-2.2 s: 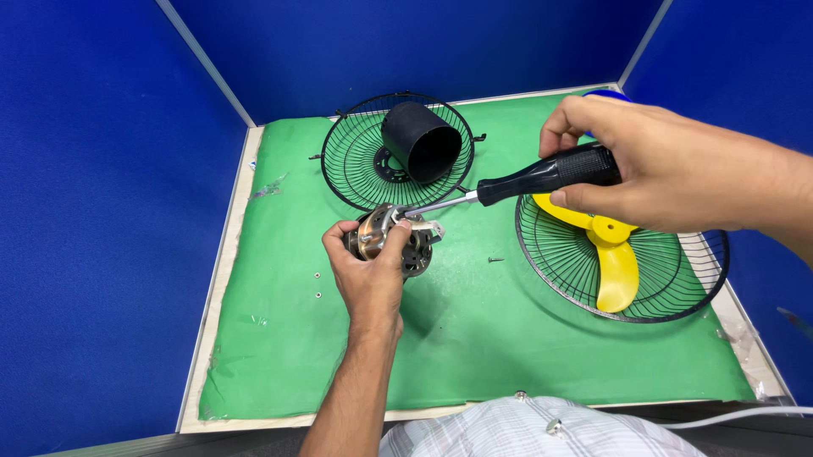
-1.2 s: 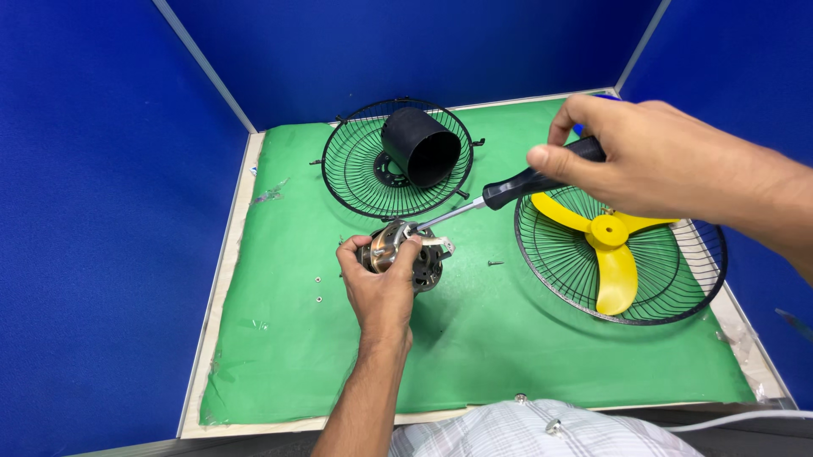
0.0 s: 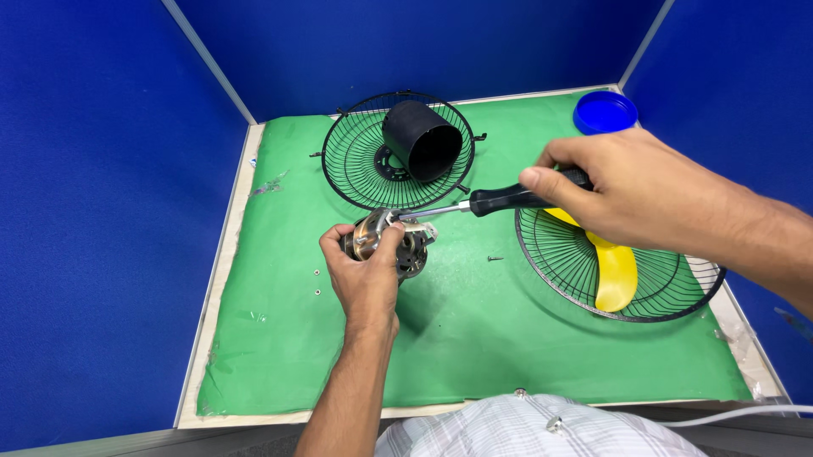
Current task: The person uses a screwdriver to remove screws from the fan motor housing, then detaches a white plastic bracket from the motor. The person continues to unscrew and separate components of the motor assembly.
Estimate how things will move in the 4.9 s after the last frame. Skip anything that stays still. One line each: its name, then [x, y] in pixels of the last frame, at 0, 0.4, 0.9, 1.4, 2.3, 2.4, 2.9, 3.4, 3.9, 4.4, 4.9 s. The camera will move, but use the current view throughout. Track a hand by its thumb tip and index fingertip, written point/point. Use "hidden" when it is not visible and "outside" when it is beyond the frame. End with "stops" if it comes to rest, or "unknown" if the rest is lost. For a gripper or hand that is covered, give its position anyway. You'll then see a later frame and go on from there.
metal fan motor: [389, 244] [388, 246] [390, 247] [390, 249] [397, 253] [399, 254] [406, 254] [415, 255] [413, 253] [416, 252] [419, 247]
black-handled screwdriver: [498, 199] [501, 200] [510, 217] [510, 235] [529, 257] [534, 262] [547, 272] [555, 270] [551, 277] [554, 246] [492, 237]
bent silvery-white bracket: [419, 228] [422, 231] [427, 237] [429, 242] [440, 250] [443, 252] [452, 254] [461, 260] [456, 258] [439, 244] [433, 234]
small metal screw: [395, 216] [396, 219] [401, 225] [404, 229] [417, 234] [421, 236] [430, 238] [439, 243] [434, 237] hidden hidden
left hand: [399, 226]/[354, 227] [399, 228]/[353, 228] [404, 231]/[357, 229] [407, 236]/[357, 231] [420, 244]/[369, 232] [422, 244]/[370, 231] [430, 243]/[378, 232] [440, 249]/[389, 234] [435, 245]/[387, 232] [415, 235]/[380, 235] [401, 224]/[398, 226]
right hand: [526, 192]/[551, 175] [522, 209]/[534, 174] [535, 230]/[546, 205] [527, 244]/[546, 234] [541, 264]/[551, 279] [534, 254]/[547, 285] [533, 284]/[557, 291] [534, 295]/[554, 281] [512, 247]/[514, 279] [496, 251]/[529, 263] [452, 248]/[453, 241]

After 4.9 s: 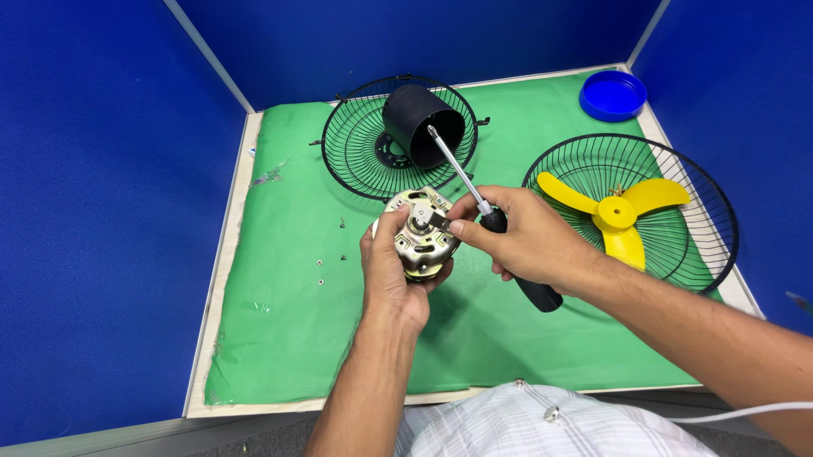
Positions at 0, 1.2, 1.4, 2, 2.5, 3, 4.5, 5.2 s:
metal fan motor: [419, 232] [427, 218] [428, 221] [416, 241] [407, 254] [427, 249] [458, 238] [460, 247]
black-handled screwdriver: [494, 221] [495, 235] [497, 236] [489, 255] [490, 230] [470, 223] [510, 195] [515, 202]
bent silvery-white bracket: [433, 218] [442, 199] [441, 206] [414, 228] [421, 232] [439, 232] [484, 196] [490, 201]
left hand: [401, 208]/[398, 211] [400, 211]/[397, 202] [452, 223]/[400, 202] [431, 246]/[390, 229] [437, 268]/[376, 241] [466, 262]/[398, 236] [475, 239]/[431, 217] [477, 252]/[434, 223]
right hand: [452, 232]/[453, 226] [452, 215]/[450, 197] [454, 217]/[454, 201] [448, 240]/[443, 227] [448, 228]/[463, 233] [440, 234]/[440, 225] [468, 210]/[469, 206] [469, 216]/[477, 210]

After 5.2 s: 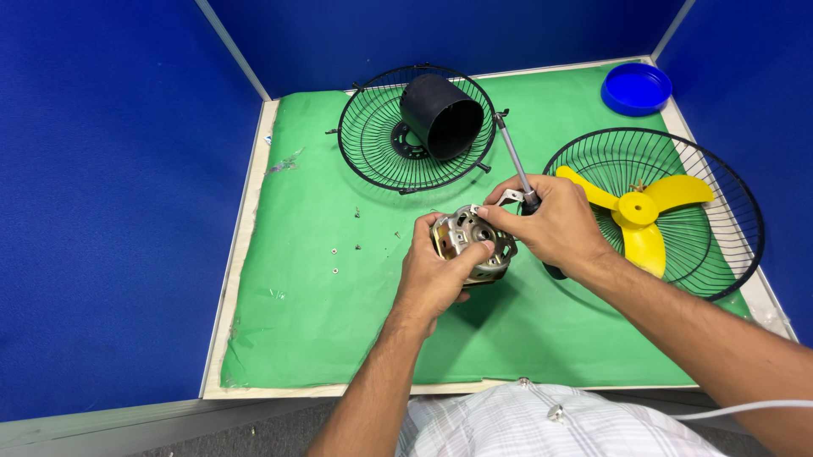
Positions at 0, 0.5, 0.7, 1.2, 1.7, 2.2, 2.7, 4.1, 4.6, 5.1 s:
metal fan motor: [474, 244] [475, 246] [468, 245] [453, 236] [439, 249] [369, 286] [349, 289] [406, 260] [433, 240] [445, 236]
black-handled screwdriver: [531, 199] [531, 205] [523, 214] [502, 200] [476, 212] [468, 233] [419, 231] [540, 252] [549, 252] [542, 254]
bent silvery-white bracket: [506, 198] [506, 201] [487, 207] [469, 205] [444, 221] [362, 266] [342, 266] [405, 238] [444, 223] [464, 224]
long dark screw: hidden hidden hidden hidden hidden hidden [509, 244] hidden [524, 250] [480, 242]
small metal screw: [396, 234] [396, 234] [396, 234] hidden hidden hidden [384, 246] [454, 255] stops
left hand: [491, 249]/[447, 219] [489, 247]/[451, 224] [483, 243]/[439, 226] [455, 236]/[428, 218] [452, 254]/[410, 231] [371, 287]/[346, 269] [349, 290]/[329, 275] [415, 260]/[385, 247] [448, 244]/[408, 231] [462, 246]/[418, 226]
right hand: [484, 212]/[492, 206] [487, 214]/[493, 209] [486, 220]/[486, 208] [464, 218]/[465, 203] [441, 237]/[443, 220] [435, 207]/[445, 228] [400, 242]/[402, 230] [522, 251]/[525, 240] [530, 250]/[528, 246] [496, 243]/[489, 240]

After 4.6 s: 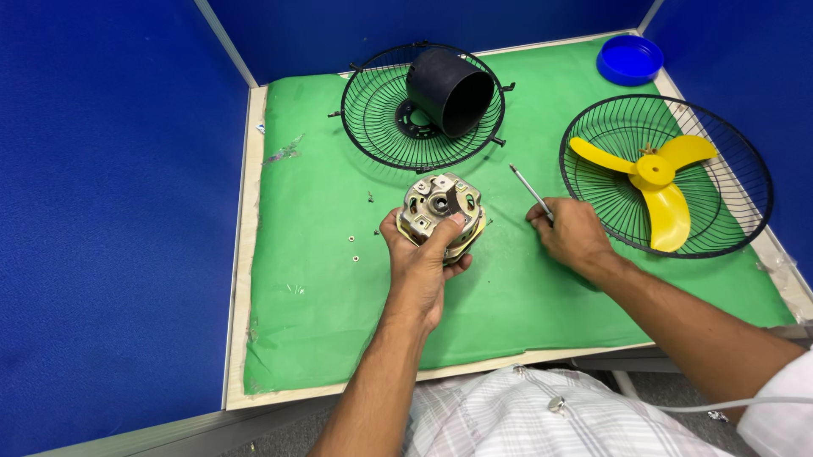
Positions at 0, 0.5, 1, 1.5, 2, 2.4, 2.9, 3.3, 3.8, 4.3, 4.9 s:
metal fan motor: [441, 216] [453, 210] [457, 209] [456, 210] [454, 209] [449, 207] [432, 200] [437, 207] [438, 207] [439, 209] [440, 217]
black-handled screwdriver: [554, 221] [557, 222] [548, 216] [535, 217] [529, 226] [533, 226] [601, 189] [590, 169] [586, 175] [580, 176] [575, 173]
bent silvery-white bracket: [451, 197] [472, 197] [481, 200] [489, 205] [487, 202] [479, 192] [460, 188] [468, 193] [472, 195] [474, 197] [474, 205]
long dark screw: [528, 221] [495, 214] [489, 217] hidden hidden hidden [467, 211] [474, 215] [476, 215] [480, 218] [480, 225]
left hand: [459, 219]/[412, 208] [474, 219]/[423, 203] [480, 222]/[429, 198] [482, 223]/[428, 203] [485, 220]/[429, 200] [483, 218]/[424, 202] [462, 213]/[396, 192] [468, 219]/[401, 197] [470, 220]/[401, 196] [470, 225]/[403, 198] [472, 234]/[406, 204]
right hand: [534, 220]/[532, 217] [510, 213]/[500, 211] [498, 213]/[497, 215] [490, 213]/[497, 222] [491, 207]/[498, 216] [493, 205]/[495, 216] [582, 221]/[555, 176] [596, 202]/[578, 163] [604, 201]/[576, 168] [597, 200]/[558, 169] [583, 193]/[578, 153]

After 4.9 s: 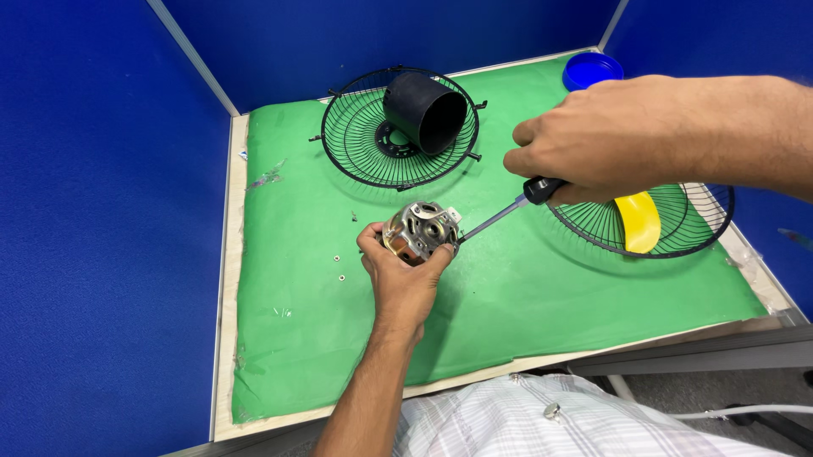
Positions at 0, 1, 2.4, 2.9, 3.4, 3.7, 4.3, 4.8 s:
metal fan motor: [420, 235] [415, 233] [462, 226] [463, 235] [471, 240] [476, 243] stops
black-handled screwdriver: [542, 188] [511, 154] [484, 65] [502, 71] [513, 82] [521, 89] [526, 95] [533, 97]
bent silvery-white bracket: [452, 222] [438, 214] [467, 195] [468, 201] [475, 205] [481, 208] [480, 213] [481, 216]
long dark screw: [459, 241] [448, 234] [485, 215] [486, 222] [493, 226] [500, 230] [498, 235] [499, 239]
left hand: [452, 250]/[387, 224] [443, 240]/[387, 229] [481, 223]/[431, 214] [483, 228]/[431, 227] [489, 234]/[440, 233] [496, 238]/[442, 235] [492, 242]/[439, 236] [492, 246]/[440, 237]
right hand: [551, 206]/[545, 168] [522, 163]/[510, 112] [449, 13]/[476, 5] [497, 8]/outside [531, 10]/outside [505, 36]/outside [516, 44]/outside [514, 55]/outside

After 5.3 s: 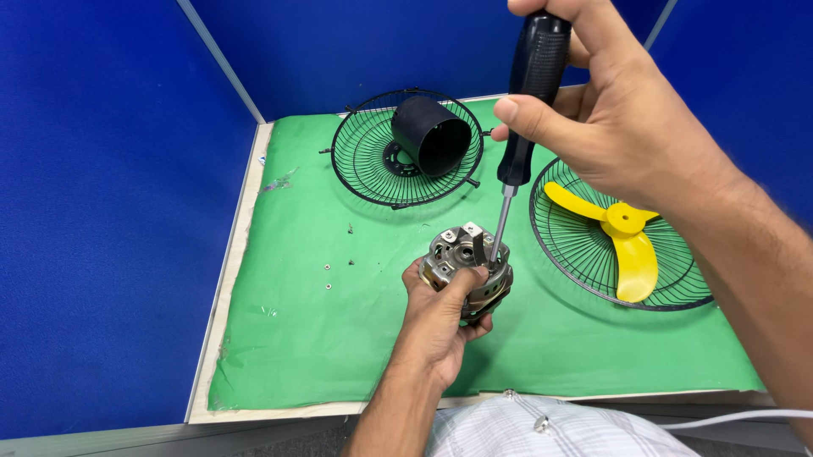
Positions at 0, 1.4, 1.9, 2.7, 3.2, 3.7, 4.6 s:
black-handled screwdriver: [521, 137] [515, 119] [532, 130] [520, 135] [516, 136] [515, 134] [523, 138]
right hand: [504, 104]/[511, 3] [543, 77]/outside [511, 107]/outside [548, 93]/[541, 4] [534, 96]/[530, 2] [529, 92]/[536, 4] [510, 113]/[540, 17]

